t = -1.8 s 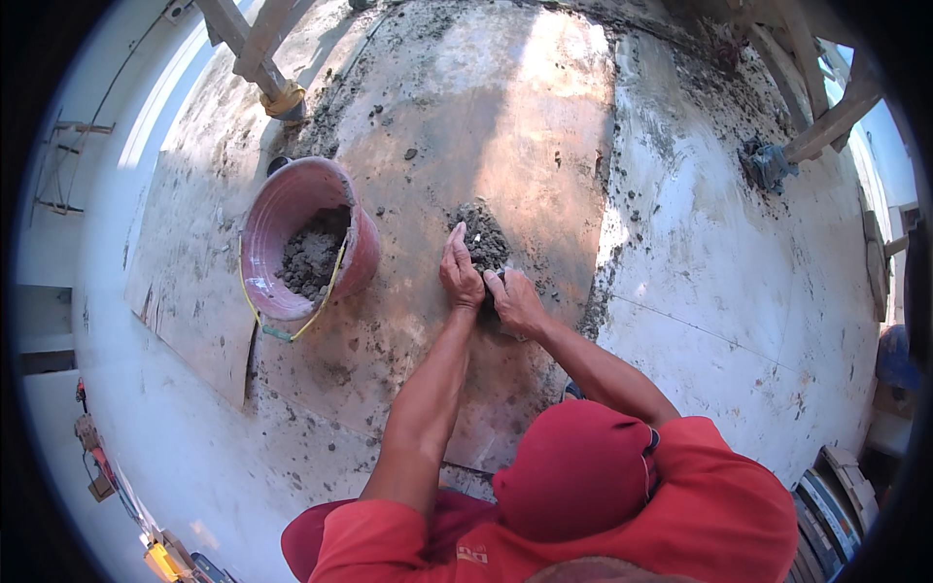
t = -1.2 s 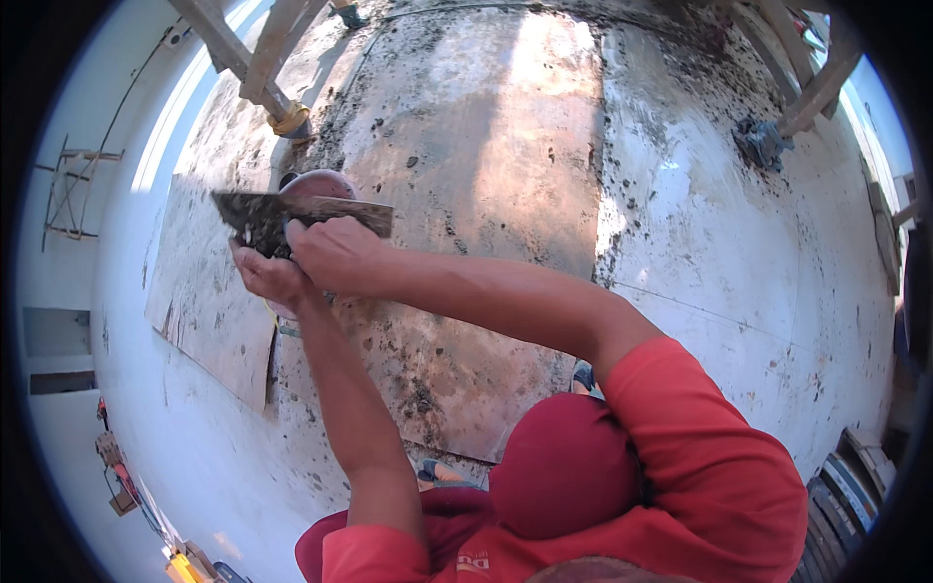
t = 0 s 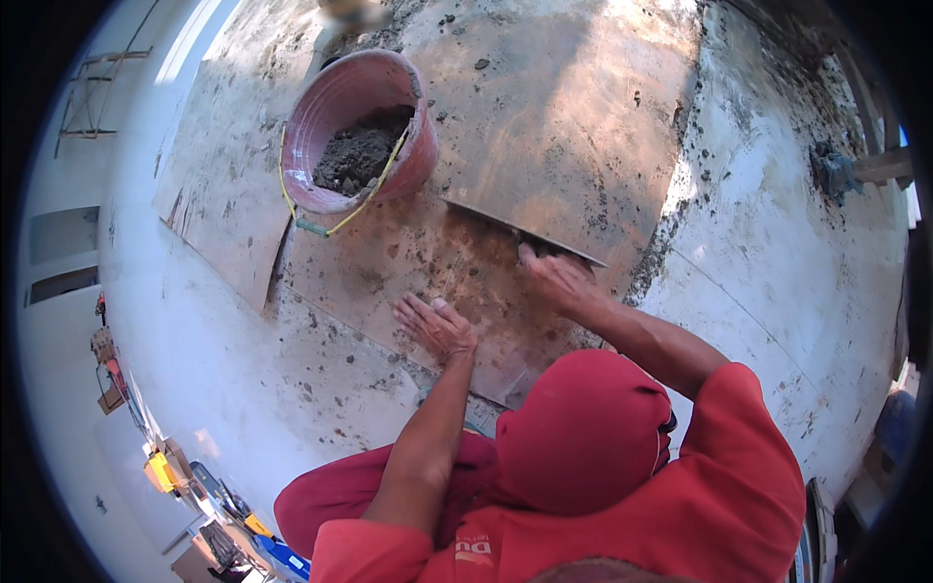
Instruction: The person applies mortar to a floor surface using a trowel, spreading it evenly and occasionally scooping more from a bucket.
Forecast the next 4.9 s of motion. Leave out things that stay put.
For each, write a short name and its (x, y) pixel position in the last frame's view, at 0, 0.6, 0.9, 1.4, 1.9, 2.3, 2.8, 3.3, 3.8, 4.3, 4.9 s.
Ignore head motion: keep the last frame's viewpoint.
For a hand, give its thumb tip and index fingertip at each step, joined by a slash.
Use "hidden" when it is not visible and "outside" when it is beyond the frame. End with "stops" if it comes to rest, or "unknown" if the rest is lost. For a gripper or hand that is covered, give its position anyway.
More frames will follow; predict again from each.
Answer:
pink bucket with yellow handle: (359, 136) (359, 136) (359, 136) (361, 139) (291, 198) (244, 471) outside (129, 491) (61, 300) hidden hidden
rectangular plastering trowel: (525, 235) (498, 271) (502, 236) (411, 67) (743, 130) (890, 420) hidden hidden hidden hidden hidden
left hand: (441, 299)/(407, 293) (457, 259)/(444, 233) (362, 216)/(358, 179) (339, 217)/(355, 232) (257, 214)/(272, 218) (260, 457)/(271, 469) (221, 524)/(244, 521) (95, 362)/(110, 369) (78, 287)/(84, 300) unknown
right hand: (529, 265)/(536, 254) (503, 300)/(513, 297) (521, 239)/(524, 260) (445, 112)/(445, 101) (735, 197)/(749, 178) (873, 444)/(877, 441) unknown

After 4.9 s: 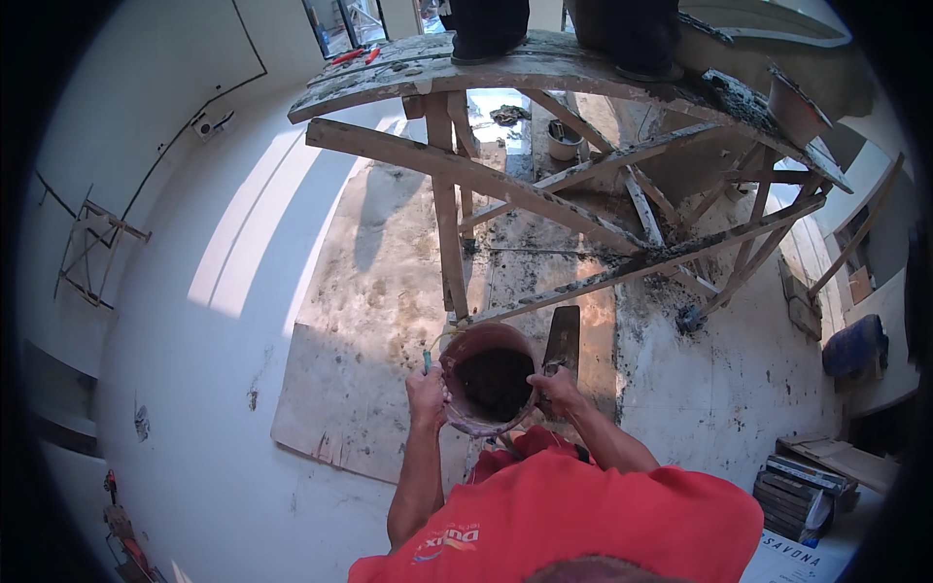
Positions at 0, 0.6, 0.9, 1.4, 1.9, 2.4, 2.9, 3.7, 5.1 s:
pink bucket with yellow handle: (490, 377) (506, 391) (537, 386) (588, 362) (602, 338) (614, 327) (597, 328) (590, 326) (573, 342)
rectangular plastering trowel: (561, 354) (581, 357) (614, 360) (713, 289) (716, 245) (677, 288) (686, 274) (674, 304) (643, 254)
left hand: (435, 363)/(437, 374) (480, 429)/(492, 429) (504, 426)/(514, 429) (568, 389)/(571, 392) (590, 361)/(592, 365) (604, 350)/(601, 350) (590, 353)/(589, 355) (586, 349)/(588, 350) (562, 364)/(559, 365)
right hand: (530, 377)/(536, 375) (551, 389)/(558, 385) (586, 386)/(593, 384) (702, 295)/(709, 307) (715, 243)/(725, 246) (670, 301)/(681, 304) (670, 279)/(678, 289) (660, 311)/(671, 318) (646, 251)/(652, 267)

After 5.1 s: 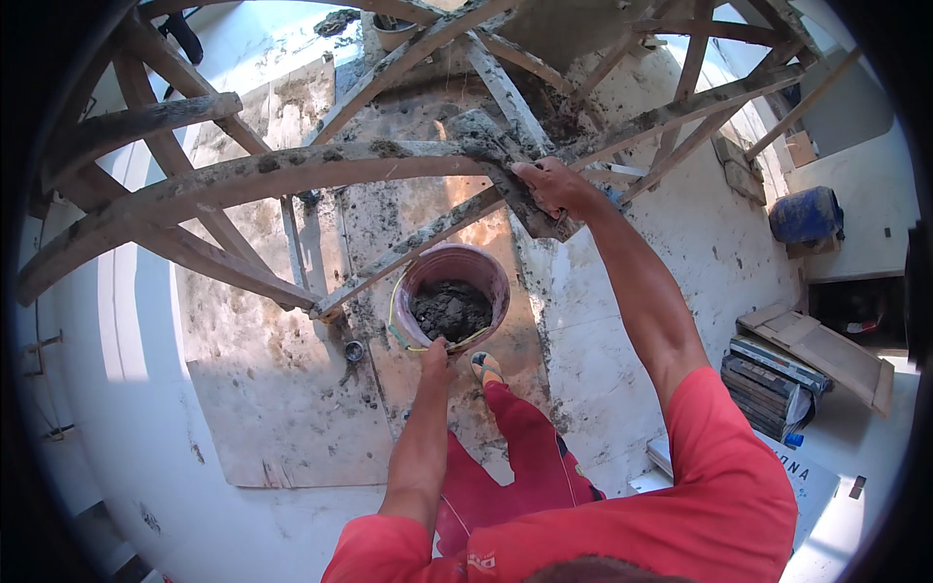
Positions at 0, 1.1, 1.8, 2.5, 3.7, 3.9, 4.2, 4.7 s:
pink bucket with yellow handle: (452, 297) (401, 323) (393, 341) (364, 349) (359, 282) (379, 283) (405, 236) (463, 102)
rectangular plastering trowel: (512, 172) (438, 252) (433, 315) (411, 323) (793, 10) (783, 5) outside outside
left hand: (444, 335)/(443, 332) (411, 358)/(409, 355) (393, 378)/(392, 373) (365, 399)/(373, 391) (344, 337)/(350, 327) (361, 339)/(364, 332) (378, 309)/(383, 299) (419, 146)/(417, 143)
right hand: (516, 166)/(533, 190) (422, 273)/(435, 272) (440, 334)/(440, 319) (437, 335)/(458, 330) (807, 17)/(809, 29) unknown

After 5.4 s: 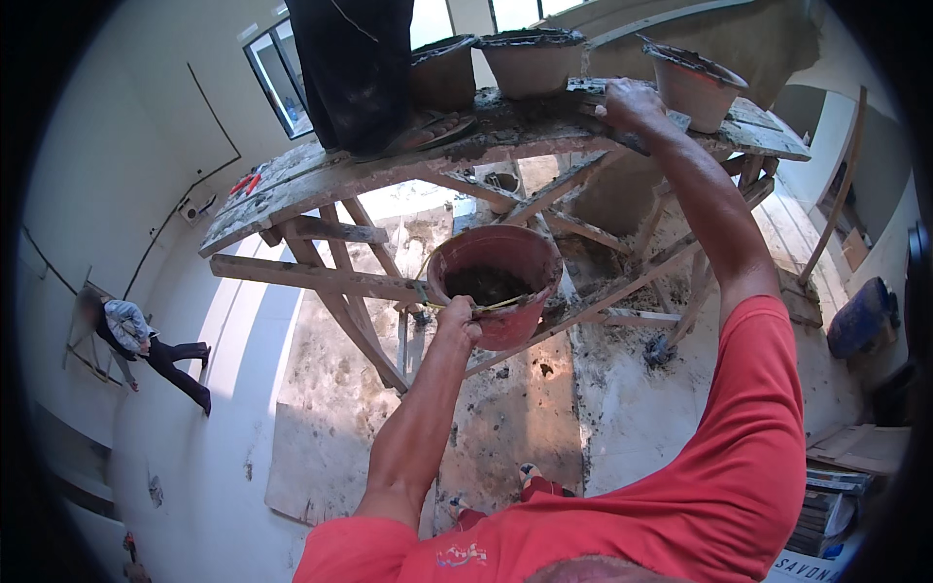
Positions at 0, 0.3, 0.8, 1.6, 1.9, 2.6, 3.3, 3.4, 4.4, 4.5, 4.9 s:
pink bucket with yellow handle: (494, 284) (482, 276) (464, 248) (475, 275) (474, 271) (430, 400) (309, 546) (300, 545) (228, 353) stops
rectangular plastering trowel: (620, 117) (601, 121) (572, 139) (512, 114) (516, 177) (546, 397) (303, 485) (295, 484) (286, 320) (309, 319) (362, 410)
left hand: (471, 298)/(471, 293) (461, 293)/(462, 288) (444, 266)/(448, 261) (454, 293)/(457, 286) (452, 291)/(458, 282) (407, 446)/(412, 439) outside/(317, 578) outside/(312, 578) (208, 355)/(211, 359) (209, 347)/(212, 352) (214, 341)/(217, 346)
right hand: (599, 112)/(614, 100) (581, 110)/(593, 95) (563, 131)/(581, 120) (521, 127)/(529, 117) (527, 191)/(538, 182) (546, 408)/(559, 415) (298, 504)/(312, 507) (292, 505)/(306, 507) (279, 329)/(288, 336) (301, 331)/(312, 334) (346, 416)/(356, 425)

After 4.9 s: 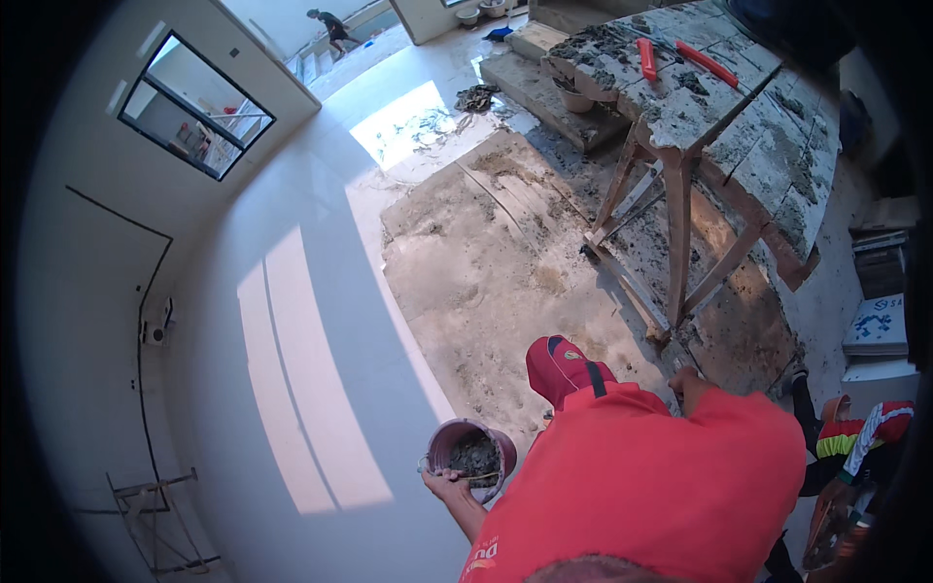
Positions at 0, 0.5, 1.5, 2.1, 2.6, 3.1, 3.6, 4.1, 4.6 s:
pink bucket with yellow handle: (471, 458) (397, 377) (346, 179) (368, 108) (385, 77) (426, 42) (484, 25) (499, 35) (494, 34)
rectangular plastering trowel: (676, 364) (552, 259) (520, 300) (511, 121) (480, 164) (462, 130) (501, 77) (502, 57) (491, 35)
left hand: (417, 468)/(435, 471) (360, 418)/(374, 416) (358, 184)/(365, 187) (352, 132)/(358, 135) (372, 97)/(378, 98) (419, 55)/(422, 59) (472, 43)/(473, 45) (472, 53)/(468, 56) (452, 24)/(452, 27)
right hand: (667, 384)/(677, 383) (544, 277)/(558, 273) (505, 299)/(509, 308) (504, 118)/(520, 128) (482, 157)/(487, 166) (465, 124)/(463, 136) (500, 72)/(501, 82) (494, 54)/(504, 61) (487, 33)/(489, 39)

